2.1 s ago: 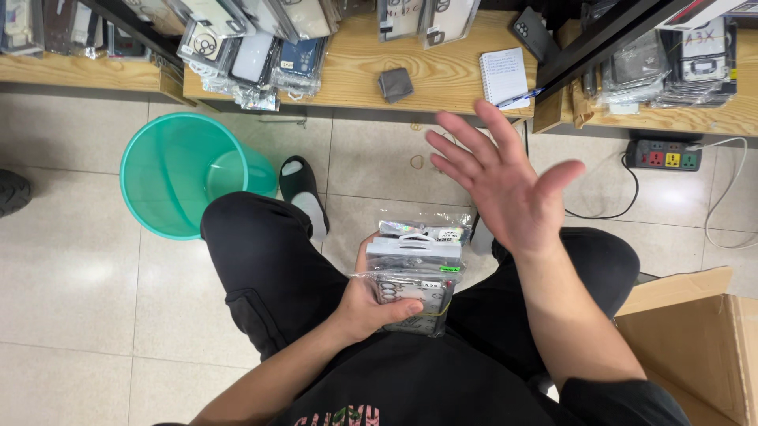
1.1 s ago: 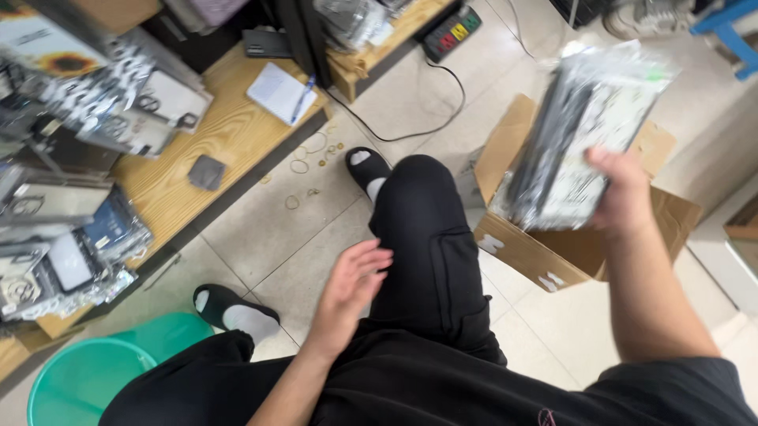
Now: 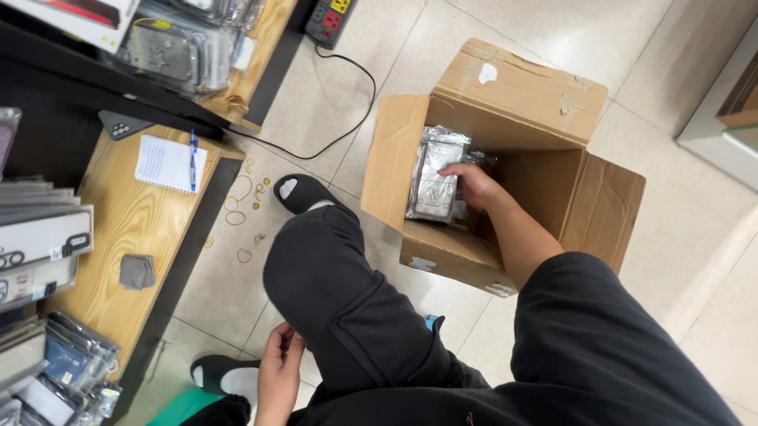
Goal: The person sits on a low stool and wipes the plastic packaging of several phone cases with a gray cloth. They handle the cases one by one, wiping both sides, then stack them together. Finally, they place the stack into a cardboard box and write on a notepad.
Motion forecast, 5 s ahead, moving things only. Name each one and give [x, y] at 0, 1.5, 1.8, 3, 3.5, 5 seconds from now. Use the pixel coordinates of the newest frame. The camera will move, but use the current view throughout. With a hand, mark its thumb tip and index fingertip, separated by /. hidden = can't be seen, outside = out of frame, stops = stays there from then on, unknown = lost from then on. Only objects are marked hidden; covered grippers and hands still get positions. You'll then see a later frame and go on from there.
white spiral notepad: [171, 163] [171, 163] [166, 166] [172, 182] [150, 209] [212, 355]
blue ballpoint pen: [193, 160] [193, 160] [193, 177] [212, 181] [183, 202] [169, 379]
left hand: [300, 339]/[300, 327] [223, 363]/[215, 332] [229, 363]/[214, 334] [236, 362]/[225, 334] [179, 354]/[172, 331] [204, 382]/[227, 373]
right hand: [443, 181]/[442, 172] [149, 179]/[174, 166] [178, 167]/[187, 129] [195, 211]/[214, 198] [170, 229]/[182, 219] [112, 369]/[117, 401]

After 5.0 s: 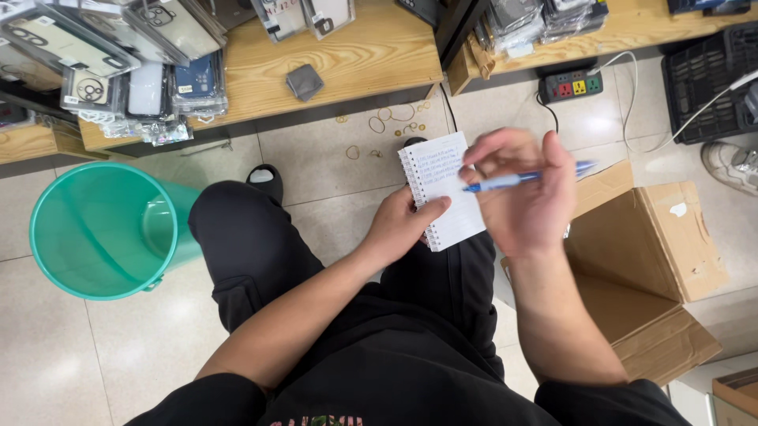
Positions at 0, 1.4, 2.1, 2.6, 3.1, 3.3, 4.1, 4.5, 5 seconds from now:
blue ballpoint pen: [527, 178] [488, 212] stops
left hand: [452, 200]/[439, 210] [450, 211]/[437, 230] stops
right hand: [558, 140]/[486, 155] [444, 184]/[453, 205] [448, 182]/[456, 203] stops

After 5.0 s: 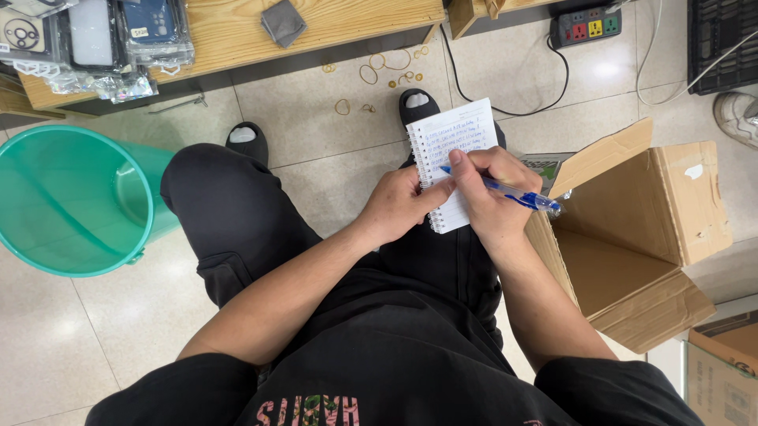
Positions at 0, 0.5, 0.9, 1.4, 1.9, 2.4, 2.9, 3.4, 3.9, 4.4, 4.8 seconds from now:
blue ballpoint pen: [501, 188] [502, 188] [505, 187] [504, 186] [507, 186] [535, 181] [524, 184] [508, 186] [524, 178] [514, 187] [509, 188]
right hand: [456, 155]/[463, 179] [456, 154]/[466, 177] [461, 153]/[470, 176] [460, 152]/[469, 177] [463, 151]/[471, 175] [509, 147]/[492, 173] [471, 152]/[489, 171] [457, 156]/[473, 177] [474, 159]/[490, 162] [466, 154]/[481, 178] [464, 154]/[477, 178]

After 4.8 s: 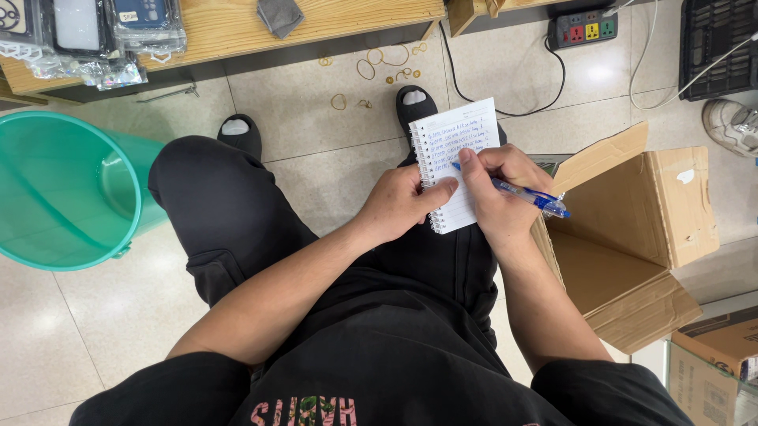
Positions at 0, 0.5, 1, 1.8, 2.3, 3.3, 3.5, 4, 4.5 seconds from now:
right hand: [466, 154]/[478, 178] [470, 151]/[483, 179] [471, 152]/[484, 181] [471, 148]/[483, 174] [474, 151]/[484, 177] [478, 151]/[488, 177] stops

